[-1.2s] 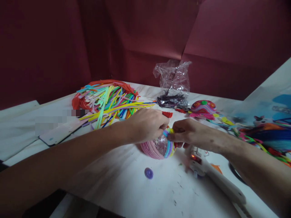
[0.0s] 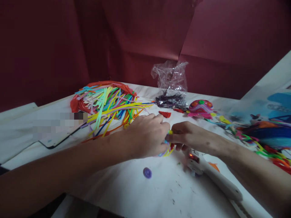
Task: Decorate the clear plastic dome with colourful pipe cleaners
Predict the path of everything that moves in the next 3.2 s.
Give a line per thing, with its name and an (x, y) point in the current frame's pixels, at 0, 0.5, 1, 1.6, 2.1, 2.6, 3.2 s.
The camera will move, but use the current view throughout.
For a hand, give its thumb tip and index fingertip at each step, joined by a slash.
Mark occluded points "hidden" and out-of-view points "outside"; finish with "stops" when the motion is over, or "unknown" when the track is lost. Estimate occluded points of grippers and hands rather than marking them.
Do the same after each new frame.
clear plastic dome with pipe cleaners: (163, 147) (163, 144) (165, 146) (156, 139) (155, 140) (153, 140) (153, 138)
light blue pipe cleaner: (165, 144) (164, 144) (165, 141) (159, 147) (161, 151) (140, 147) (130, 161)
left hand: (165, 140)/(161, 135) (162, 136)/(162, 135) (164, 142)/(164, 134) (159, 130)/(163, 131) (162, 125)/(164, 127) (157, 131)/(160, 128) (152, 147)/(155, 123)
right hand: (166, 138)/(170, 142) (166, 135)/(172, 143) (166, 137)/(174, 144) (168, 138)/(176, 145) (171, 143)/(181, 146) (170, 141)/(175, 145) (170, 141)/(165, 143)

